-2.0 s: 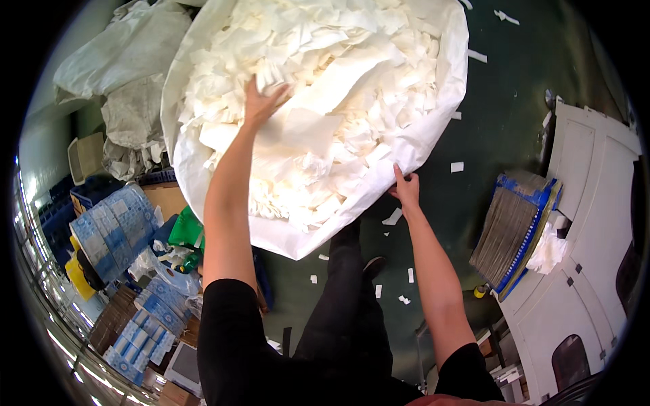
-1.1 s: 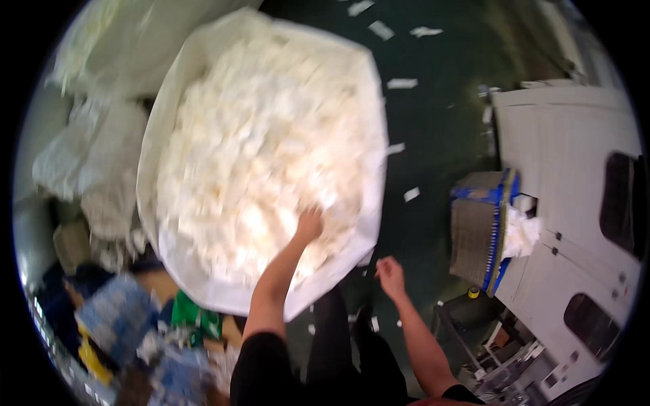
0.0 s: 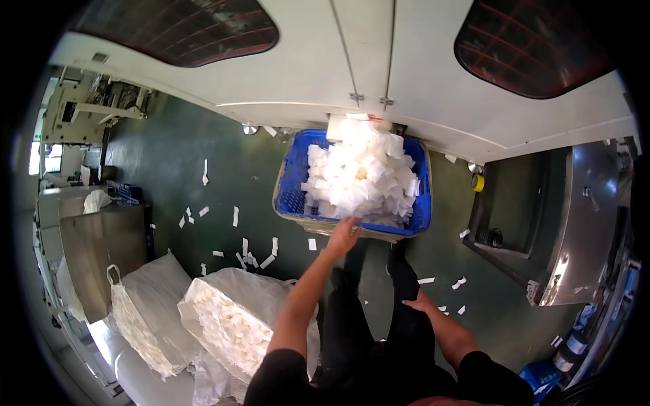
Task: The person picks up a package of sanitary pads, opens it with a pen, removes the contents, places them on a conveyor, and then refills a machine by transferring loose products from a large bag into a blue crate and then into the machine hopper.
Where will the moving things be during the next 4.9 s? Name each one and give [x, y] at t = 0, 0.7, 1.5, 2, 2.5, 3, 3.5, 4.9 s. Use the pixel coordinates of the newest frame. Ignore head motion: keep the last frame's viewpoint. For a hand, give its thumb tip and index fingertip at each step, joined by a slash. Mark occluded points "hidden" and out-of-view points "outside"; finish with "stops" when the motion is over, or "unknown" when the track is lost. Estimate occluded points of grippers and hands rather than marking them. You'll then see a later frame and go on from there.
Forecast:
left hand: [357, 229]/[356, 219] [365, 191]/[366, 172] [348, 158]/[353, 149] [380, 127]/[374, 114] [375, 182]/[367, 174] [382, 151]/[381, 123] [395, 222]/[397, 199] [371, 184]/[371, 169]
right hand: [403, 302]/[418, 284] [385, 285]/[406, 285] [406, 262]/[423, 256] [423, 251]/[435, 245] [419, 253]/[428, 247] [417, 259]/[425, 254] [416, 255]/[425, 251] [413, 252]/[423, 247]

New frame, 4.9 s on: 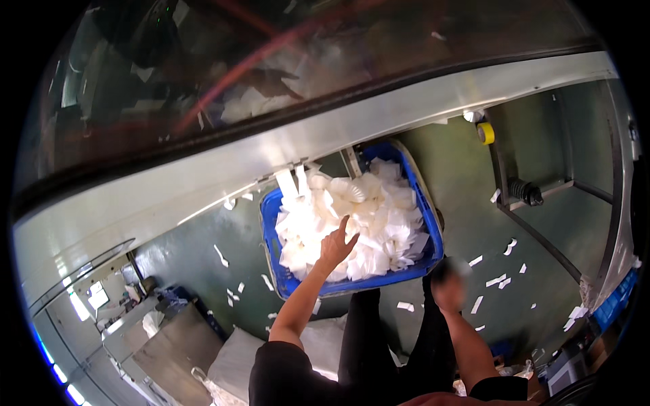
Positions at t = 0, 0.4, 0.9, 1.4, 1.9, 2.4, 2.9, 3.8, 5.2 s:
left hand: [355, 233]/[348, 216] [338, 167]/[325, 152] [343, 152]/[328, 143] [338, 169]/[324, 161] [345, 194]/[340, 184] [334, 148]/[323, 134] [346, 244]/[337, 228] [366, 225]/[352, 203] [326, 275]/[326, 274]
right hand: [438, 278]/[447, 267] [441, 280]/[448, 273] [440, 279]/[448, 273] [434, 282]/[448, 271] [432, 286]/[445, 274] [440, 281]/[449, 271] [438, 281]/[443, 274] [438, 286]/[450, 275] [433, 288]/[441, 282]

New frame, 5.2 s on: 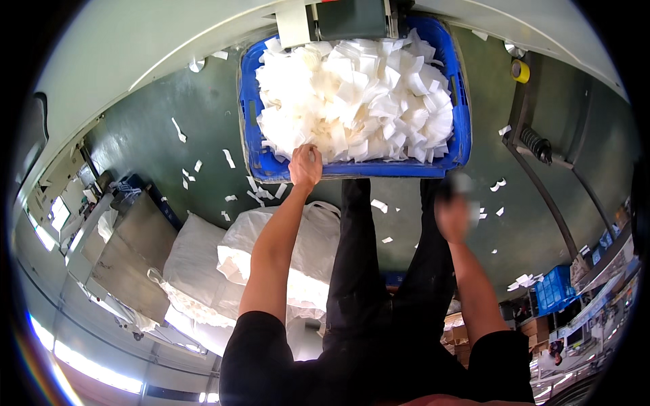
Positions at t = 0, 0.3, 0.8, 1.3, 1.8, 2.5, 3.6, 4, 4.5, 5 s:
left hand: [315, 150]/[314, 149] [314, 151]/[314, 151] [326, 136]/[326, 146] [344, 379]/[396, 380] outside [383, 77]/[355, 49] [399, 115]/[388, 107] [387, 111]/[388, 110] [385, 111]/[381, 102] [411, 140]/[400, 123]

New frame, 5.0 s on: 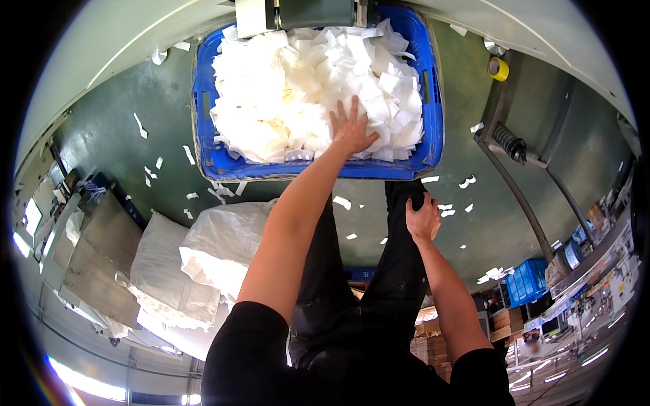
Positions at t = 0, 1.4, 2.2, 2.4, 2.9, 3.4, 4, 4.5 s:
blue plastic crate: [318, 97] [318, 97] [311, 100] [307, 114] [244, 211] [200, 254] [171, 241] [201, 263]
pile of white pad scraps: [318, 94] [318, 94] [312, 95] [307, 107] [241, 204] [200, 275] [201, 284] [266, 283]
left hand: [376, 136]/[366, 118] [354, 35]/[331, 6] [296, 175]/[288, 165] [277, 188]/[272, 181] [276, 286]/[272, 287] [260, 317]/[257, 320] [323, 236]/[315, 235] [336, 246]/[338, 244]
right hand: [411, 200]/[426, 192] [411, 201]/[425, 193] [425, 73]/[429, 83] [418, 122]/[420, 127] [299, 173]/[304, 166] [120, 264]/[119, 257] [158, 303]/[154, 303] [242, 291]/[231, 290]

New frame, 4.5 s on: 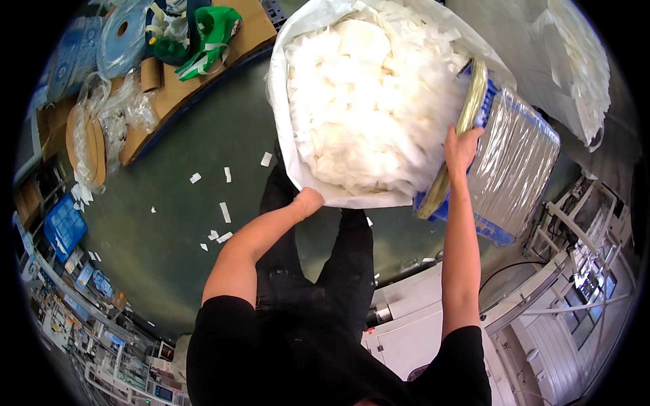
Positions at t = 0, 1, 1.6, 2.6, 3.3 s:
blue plastic crate: [493, 157] [421, 124] [414, 125] [554, 234] [424, 336]
left hand: [315, 205]/[313, 206] [307, 102]/[313, 108] [283, 118]/[296, 129] [583, 371]/[601, 296] [423, 380]/[432, 379]
right hand: [449, 125]/[470, 130] [486, 177]/[472, 180] [530, 199]/[514, 197] [510, 286]/[509, 267] [356, 325]/[367, 315]

